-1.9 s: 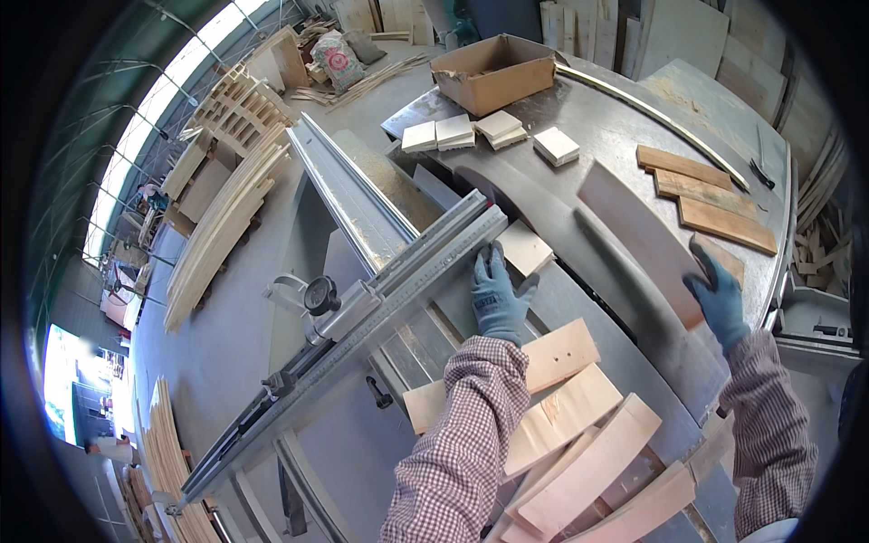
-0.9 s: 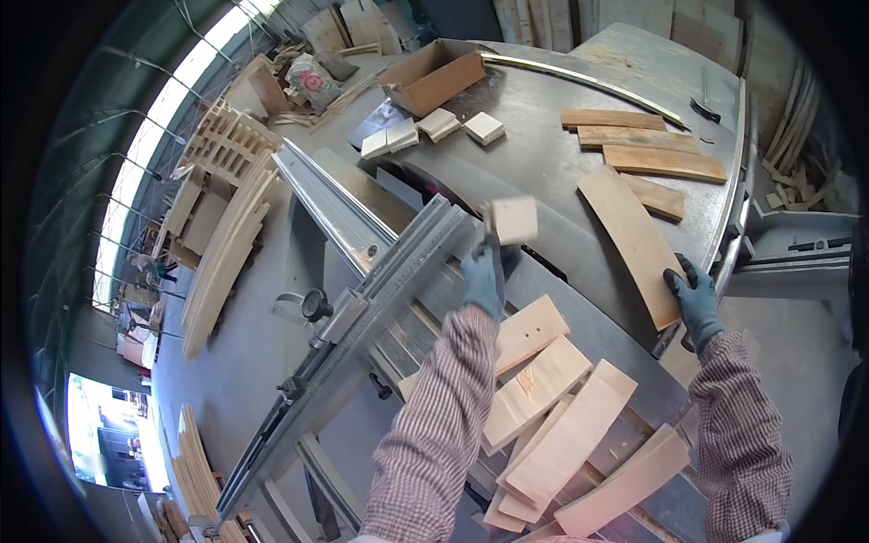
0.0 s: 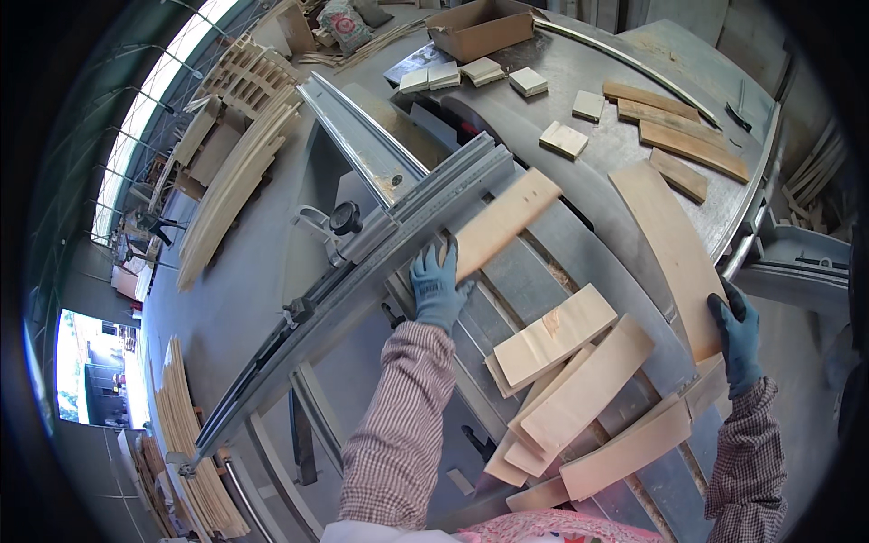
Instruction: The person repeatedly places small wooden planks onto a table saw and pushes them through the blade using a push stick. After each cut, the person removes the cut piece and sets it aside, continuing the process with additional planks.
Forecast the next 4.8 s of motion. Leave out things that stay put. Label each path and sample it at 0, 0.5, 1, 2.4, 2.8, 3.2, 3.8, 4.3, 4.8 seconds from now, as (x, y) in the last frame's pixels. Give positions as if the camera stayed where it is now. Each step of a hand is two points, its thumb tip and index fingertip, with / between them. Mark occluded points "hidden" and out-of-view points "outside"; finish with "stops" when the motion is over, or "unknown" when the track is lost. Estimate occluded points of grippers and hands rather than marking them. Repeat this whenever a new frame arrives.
long curved wooden push board: (672, 255) (644, 239) (633, 227) (610, 197) (608, 194) (617, 194) (607, 166) (656, 232) (653, 243)
wooden plank with two holes: (500, 224) (504, 205) (515, 193) (514, 190) (514, 191) (517, 188) (514, 199) (495, 208) (513, 206)
left hand: (470, 282)/(453, 240) (469, 259)/(466, 228) (493, 239)/(486, 212) (500, 233)/(458, 179) (502, 233)/(459, 179) (503, 231)/(461, 176) (501, 243)/(463, 183) (472, 259)/(461, 238) (485, 258)/(477, 236)
right hand: (714, 300)/(715, 280) (693, 288)/(698, 256) (690, 273)/(691, 242) (660, 225)/(659, 197) (662, 225)/(662, 197) (661, 222)/(663, 197) (640, 182)/(644, 165) (703, 263)/(707, 236) (700, 280)/(703, 251)

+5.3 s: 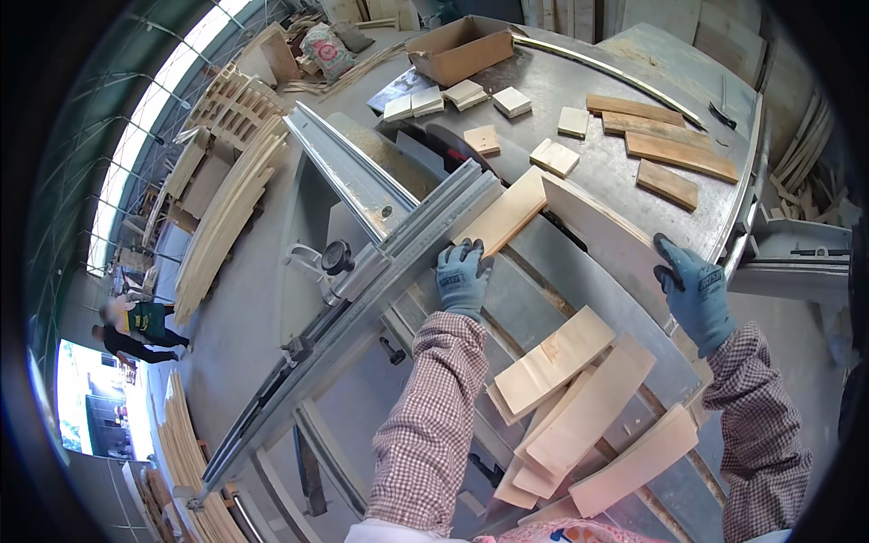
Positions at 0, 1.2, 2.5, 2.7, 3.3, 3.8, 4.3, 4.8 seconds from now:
long curved wooden push board: (608, 244) (602, 224) (585, 195) (621, 213) (640, 240) (628, 239) (605, 230) (598, 224)
wooden plank with two holes: (502, 216) (500, 216) (497, 219) (495, 222) (498, 221) (519, 205) stops
left hand: (489, 265)/(479, 245) (487, 265)/(441, 211) (487, 260)/(446, 214) (488, 262)/(447, 215) (489, 271)/(486, 246) (512, 245)/(508, 227) (515, 239)/(462, 189) (515, 238)/(468, 191)
right hand: (663, 272)/(660, 241) (657, 246)/(652, 222) (628, 208)/(626, 187) (669, 230)/(668, 204) (689, 272)/(690, 243) (684, 271)/(681, 236) (662, 255)/(657, 226) (655, 252)/(650, 222)

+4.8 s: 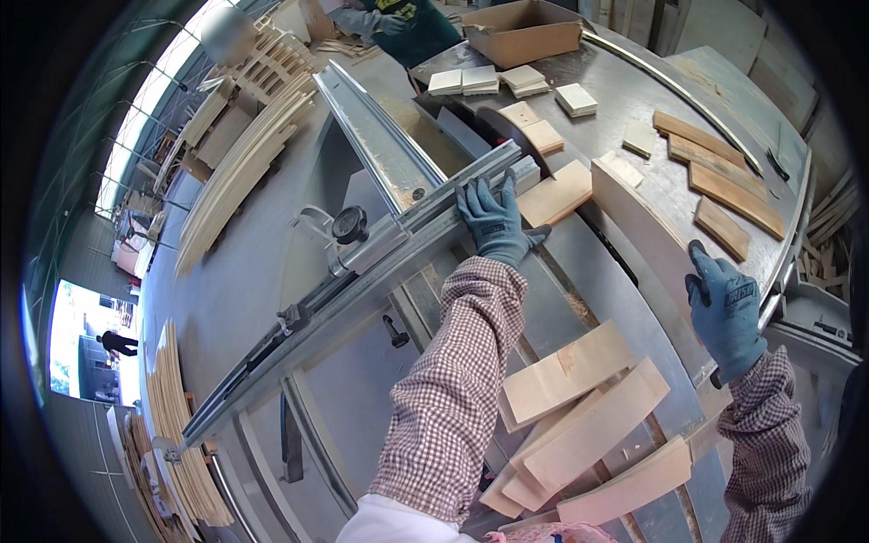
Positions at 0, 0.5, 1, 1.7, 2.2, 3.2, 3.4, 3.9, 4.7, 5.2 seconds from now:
long curved wooden push board: (642, 238) (647, 239) (651, 230) (703, 333) (742, 364) (689, 322) (674, 317) (675, 317) (672, 286) (661, 259)
wooden plank with two holes: (554, 194) (547, 198) (535, 218) (565, 276) hidden hidden hidden hidden hidden hidden
stacked pair of pale wooden planks: (566, 373) (566, 373) (566, 373) (566, 373) (566, 373) (541, 222) (540, 223) (538, 227) (547, 201) (546, 199)
left hand: (546, 232)/(503, 173) (546, 229)/(504, 170) (522, 241)/(502, 193) (554, 307)/(541, 261) (608, 310)/(589, 247) (532, 270)/(471, 226) (525, 278)/(490, 221) (500, 284)/(490, 225) (530, 249)/(511, 209) (525, 249)/(516, 215)
right hand: (694, 281)/(696, 249) (696, 276)/(697, 245) (697, 257)/(701, 233) (740, 379)/(746, 356) (774, 411)/(777, 390) (735, 361)/(737, 339) (721, 354)/(722, 331) (720, 354)/(721, 331) (716, 325)/(720, 298) (710, 300)/(714, 271)

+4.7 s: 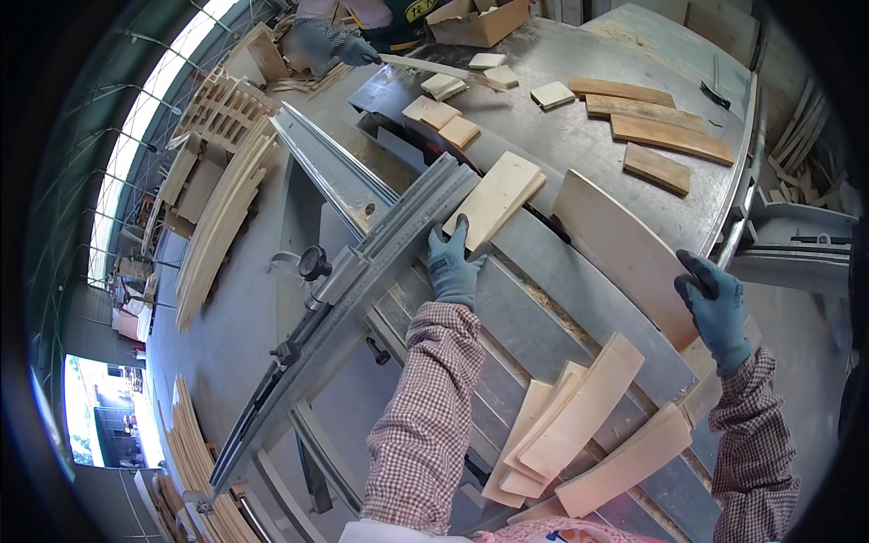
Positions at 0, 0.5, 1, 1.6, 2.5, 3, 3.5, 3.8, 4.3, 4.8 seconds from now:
long curved wooden push board: (627, 255) (607, 231) (597, 213) (598, 212) (596, 205) (592, 204) (587, 203) (583, 203) (578, 204) (602, 202)
stacked pair of pale wooden planks: (494, 201) (493, 200) (492, 195) (494, 193) (495, 189) (494, 188) (487, 186) (483, 190) (474, 197) (465, 205)
left hand: (486, 250)/(460, 217) (482, 251)/(466, 221) (487, 243)/(467, 219) (494, 236)/(473, 215) (496, 234)/(434, 183) stops
right hand: (682, 283)/(681, 256) (669, 260)/(665, 229) (661, 246)/(652, 216) (664, 242)/(655, 211) (662, 237)/(653, 208) (656, 234)/(649, 211) (650, 232)/(643, 211) (648, 231)/(639, 207) (634, 227)/(627, 203) (654, 213)/(654, 191)

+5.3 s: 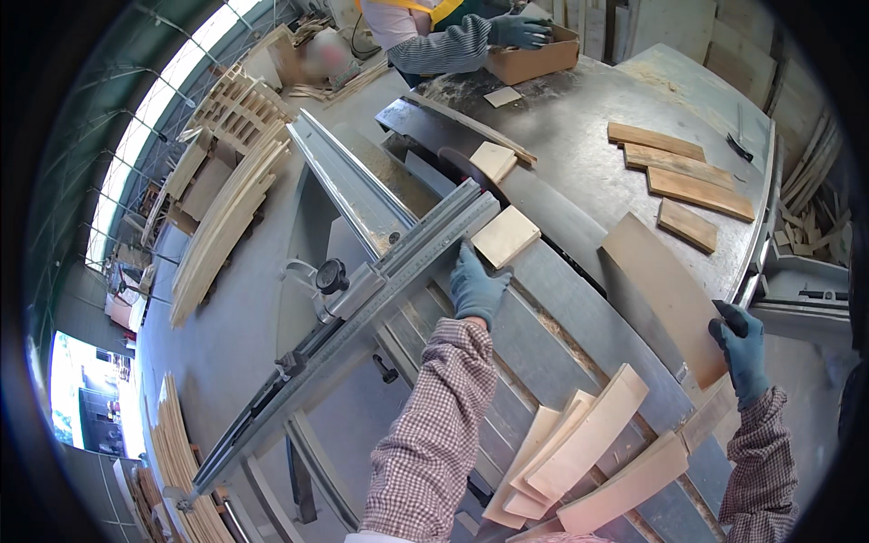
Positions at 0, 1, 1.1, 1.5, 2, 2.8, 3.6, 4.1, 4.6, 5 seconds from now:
long curved wooden push board: (665, 296) (685, 321) (671, 309) (634, 229) (706, 318) (612, 264) (606, 255) (593, 252) stops
stacked pair of pale wooden planks: (505, 236) (590, 183) stops
slightly curved pale wooden plank: (588, 432) (588, 432) (588, 432) (603, 424) (535, 298) (509, 231) stops
left hand: (503, 271)/(460, 239) (573, 328)/(561, 284) (563, 434)/(555, 376) (554, 486)/(545, 428) (503, 364)/(461, 314) (496, 275)/(454, 217) (501, 274)/(452, 212) stops
right hand: (715, 326)/(713, 305) (727, 350)/(728, 329) (718, 342)/(720, 316) (680, 248)/(681, 220) (751, 352)/(755, 328) (665, 293)/(662, 263) (667, 279)/(660, 251) (647, 283)/(641, 254) (644, 279)/(646, 263) (643, 270)/(643, 246)

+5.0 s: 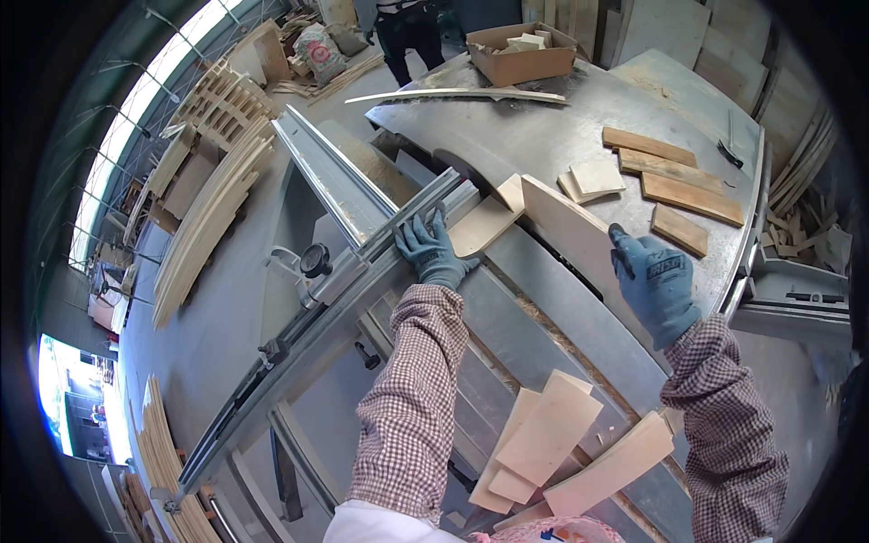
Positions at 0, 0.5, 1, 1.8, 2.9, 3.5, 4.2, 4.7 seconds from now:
long curved wooden push board: (573, 233) (564, 217) (612, 240) (611, 250) (579, 228) (554, 208) (666, 255) (640, 257)
slightly curved pale wooden plank: (485, 220) (480, 228) (476, 233) (502, 209) (497, 210) (490, 220) (483, 232) (493, 242)
left hand: (480, 260)/(434, 208) (482, 261)/(440, 207) (469, 278)/(457, 248) (499, 246)/(488, 225) (495, 244)/(448, 198) (494, 241)/(450, 197) (477, 260)/(446, 209) (501, 282)/(484, 251)
right hand: (619, 254)/(618, 232) (609, 232)/(608, 212) (658, 254)/(657, 234) (663, 272)/(660, 246) (631, 248)/(628, 232) (601, 229)/(600, 215) (710, 249)/(705, 247) (689, 269)/(684, 258)

